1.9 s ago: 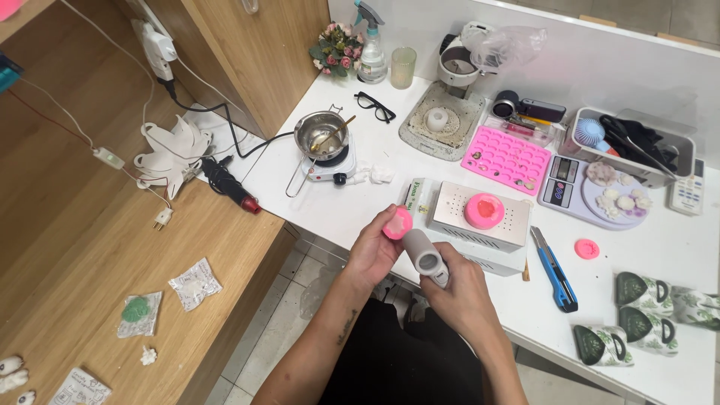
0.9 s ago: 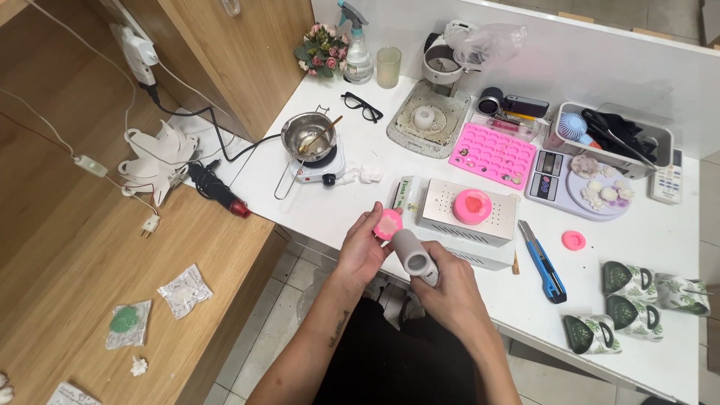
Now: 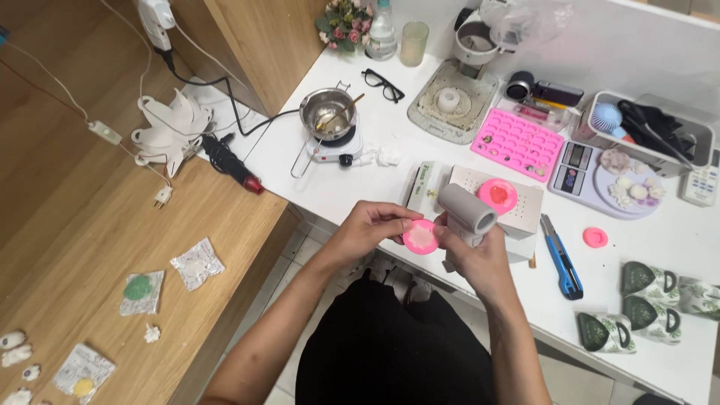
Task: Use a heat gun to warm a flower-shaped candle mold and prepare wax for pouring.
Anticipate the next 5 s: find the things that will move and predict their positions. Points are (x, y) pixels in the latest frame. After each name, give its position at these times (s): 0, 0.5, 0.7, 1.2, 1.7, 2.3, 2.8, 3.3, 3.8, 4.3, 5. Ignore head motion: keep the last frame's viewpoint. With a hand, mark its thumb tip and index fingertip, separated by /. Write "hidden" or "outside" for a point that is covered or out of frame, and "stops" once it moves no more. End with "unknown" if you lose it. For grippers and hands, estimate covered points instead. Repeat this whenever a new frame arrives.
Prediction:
round pink flower mold with white wax: (421, 236) (417, 245) (415, 248) (416, 249) (419, 243) (432, 243) (438, 224) (451, 237) (429, 203) (445, 218) (447, 229)
grey handheld heat gun: (467, 213) (458, 217) (454, 219) (455, 222) (463, 217) (476, 222) (491, 207) (504, 216) (464, 248) (504, 217) (508, 223)
left hand: (410, 225)/(422, 217) (409, 237)/(414, 231) (407, 238)/(410, 235) (409, 236)/(410, 239) (380, 198)/(391, 194) (326, 109)/(326, 108) (419, 202)/(430, 200) (456, 215)/(466, 218) (415, 182)/(429, 189) (425, 202)/(448, 198) (433, 217)/(452, 206)
right hand: (438, 230)/(439, 222) (430, 236)/(432, 228) (428, 237)/(430, 223) (429, 240)/(430, 224) (436, 234)/(438, 226) (450, 235)/(452, 227) (457, 218)/(461, 209) (468, 226)/(475, 221) (449, 267)/(458, 246) (465, 224)/(473, 209) (467, 227)/(471, 222)

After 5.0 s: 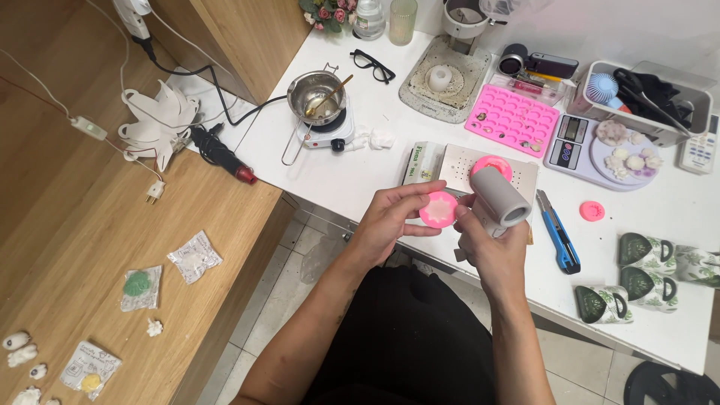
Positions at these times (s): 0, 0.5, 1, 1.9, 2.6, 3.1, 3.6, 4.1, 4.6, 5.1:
round pink flower mold with white wax: (438, 209) (435, 224) (436, 228) (447, 224) (448, 213) (443, 215) (449, 223) (453, 224) (474, 238) (467, 230)
grey handheld heat gun: (499, 199) (498, 201) (498, 204) (505, 198) (504, 188) (502, 189) (511, 197) (518, 198) (543, 211) (536, 202)
left hand: (423, 197)/(442, 185) (427, 213)/(439, 205) (427, 219)/(438, 212) (345, 123)/(351, 130) (315, 96)/(319, 91) (315, 89)/(320, 85) (319, 100)/(322, 91) (377, 158)/(382, 146) (374, 150)/(378, 151) (375, 150)/(379, 149)
right hand: (458, 206)/(462, 201) (453, 211)/(461, 210) (453, 217)/(465, 206) (467, 211)/(479, 195) (467, 201)/(476, 188) (462, 202)/(472, 190) (469, 209)/(481, 196) (474, 210)/(486, 196) (496, 225)/(506, 209) (488, 215)/(499, 201)

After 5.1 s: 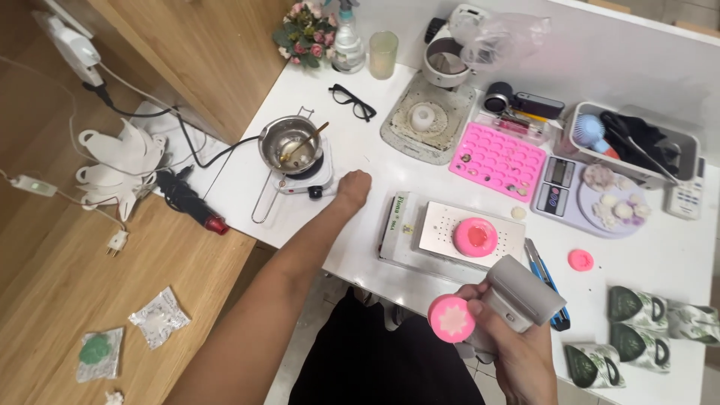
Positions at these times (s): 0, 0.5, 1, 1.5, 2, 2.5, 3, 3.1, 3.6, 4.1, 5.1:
round pink flower mold with white wax: (451, 318) (451, 311) (411, 257) (400, 250) (403, 252) (395, 252) (396, 252) (396, 252) (399, 251) (393, 252) (382, 260)
grey handheld heat gun: (524, 292) (526, 294) (460, 303) (432, 322) (430, 318) (425, 319) (417, 327) (425, 319) (442, 314) (451, 316) (434, 327)
left hand: (358, 190)/(362, 188) (408, 254)/(424, 260) (394, 240)/(421, 237) (391, 244)/(408, 233) (393, 246)/(412, 236) (388, 248)/(404, 233) (377, 237)/(406, 233) (375, 237)/(406, 234) (377, 239)/(405, 230) (374, 240)/(398, 222) (367, 235)/(398, 230)
right hand: (474, 305)/(485, 284) (477, 298)/(490, 281) (429, 325)/(437, 298) (410, 341)/(430, 317) (414, 336)/(429, 313) (408, 340)/(423, 312) (399, 352)/(410, 321) (406, 335)/(423, 310) (415, 332)/(430, 310) (427, 332)/(441, 311) (411, 347)/(423, 319)

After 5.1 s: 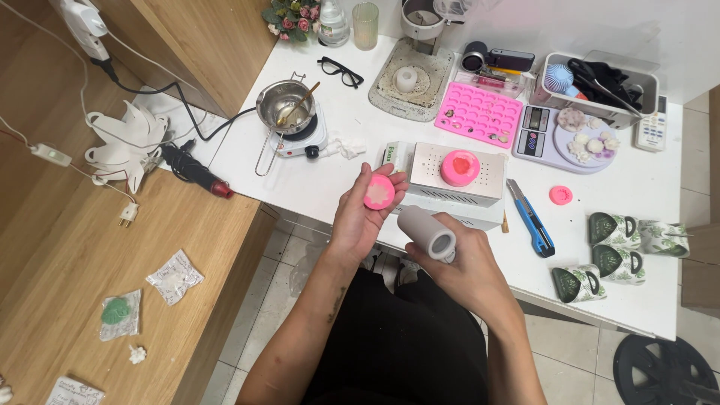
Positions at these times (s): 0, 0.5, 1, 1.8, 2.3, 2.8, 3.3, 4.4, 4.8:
left hand: (363, 166)/(391, 166) (378, 175)/(392, 171) (373, 171)/(390, 175) (374, 173)/(396, 177) (379, 177)/(394, 177) (377, 175)/(390, 176) (375, 172)/(391, 175) (379, 174)/(394, 177) (381, 180)/(393, 178)

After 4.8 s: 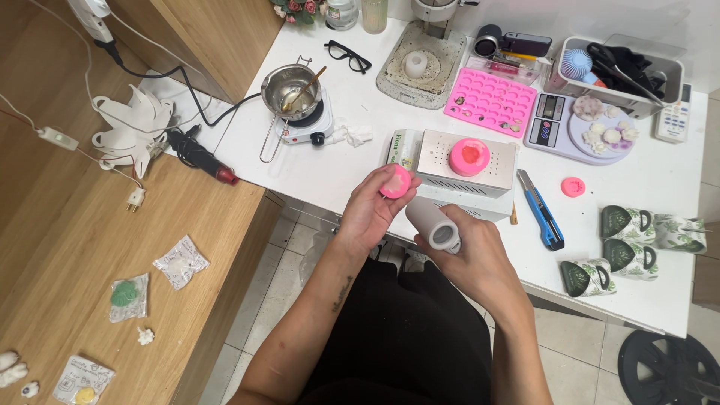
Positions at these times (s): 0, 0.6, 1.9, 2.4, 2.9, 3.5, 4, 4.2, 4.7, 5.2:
round pink flower mold with white wax: (395, 181) (399, 180) (410, 181) (404, 187) (402, 189) (407, 186) (406, 191) (401, 191) (400, 194) (404, 186)
left hand: (386, 169)/(399, 167) (395, 173)/(406, 166) (393, 173)/(405, 165) (392, 171)/(408, 171) (389, 169)/(416, 173) (390, 176)/(408, 174) (395, 176)/(408, 177) (390, 176)/(402, 172) (382, 173)/(406, 167) (419, 199)/(414, 159)

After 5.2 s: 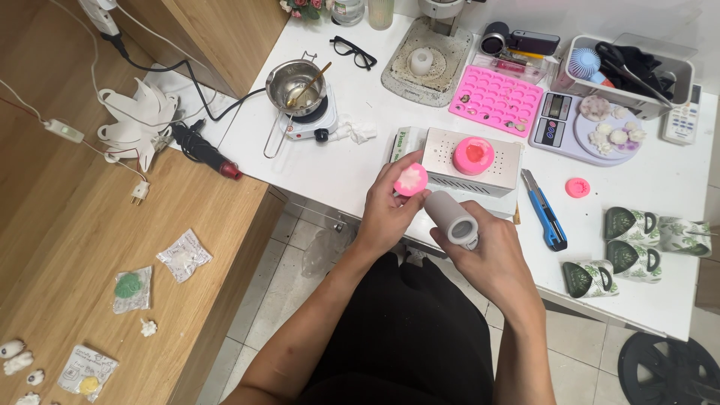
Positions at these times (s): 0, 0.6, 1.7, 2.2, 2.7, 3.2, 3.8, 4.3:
round pink flower mold with white wax: (411, 179) (406, 182) (420, 171) (426, 176) (430, 176) (427, 178) (425, 188) (419, 183)
left hand: (426, 192)/(422, 151) (424, 198)/(421, 147) (417, 189)/(414, 149) (422, 194)/(421, 153) (425, 192)/(422, 152) (413, 180)/(420, 157) (412, 177)/(421, 171) (403, 174)/(413, 165)

